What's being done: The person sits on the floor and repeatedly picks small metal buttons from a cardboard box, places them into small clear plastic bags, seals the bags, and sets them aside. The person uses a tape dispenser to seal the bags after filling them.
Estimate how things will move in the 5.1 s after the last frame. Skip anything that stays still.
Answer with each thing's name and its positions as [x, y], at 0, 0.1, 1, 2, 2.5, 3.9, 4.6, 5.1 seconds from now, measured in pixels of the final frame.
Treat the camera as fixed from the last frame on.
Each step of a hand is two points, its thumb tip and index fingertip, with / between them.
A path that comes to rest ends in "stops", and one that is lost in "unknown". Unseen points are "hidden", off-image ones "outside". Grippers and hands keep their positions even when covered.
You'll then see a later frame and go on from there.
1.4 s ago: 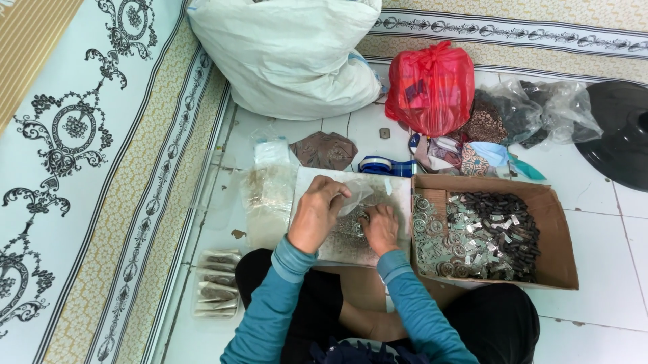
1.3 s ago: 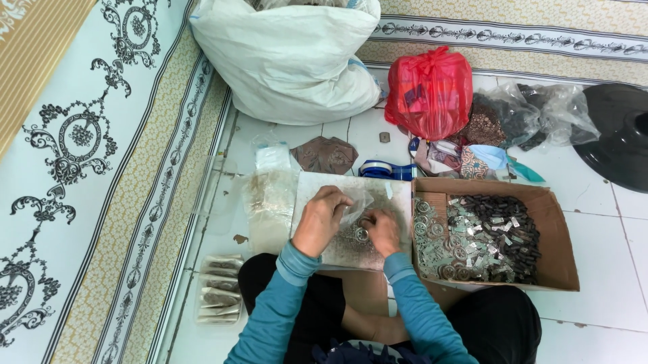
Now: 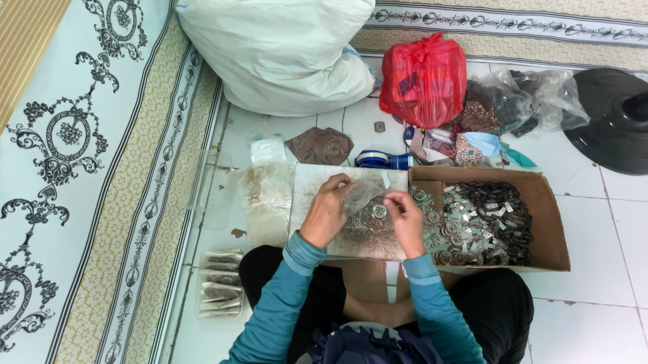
small clear plastic bag: [361, 194] [364, 194] [365, 193] [361, 194] [364, 203] [360, 202] [366, 209] [362, 205]
round metal button: [379, 211] [379, 211] [379, 211] [382, 216] [375, 197] hidden hidden hidden
right hand: [385, 203]/[385, 197] [400, 189]/[400, 184] [388, 204]/[390, 199] [378, 215]/[383, 205] [384, 198]/[385, 192] [384, 196]/[384, 188] [400, 202]/[403, 196] [374, 206]/[376, 195]

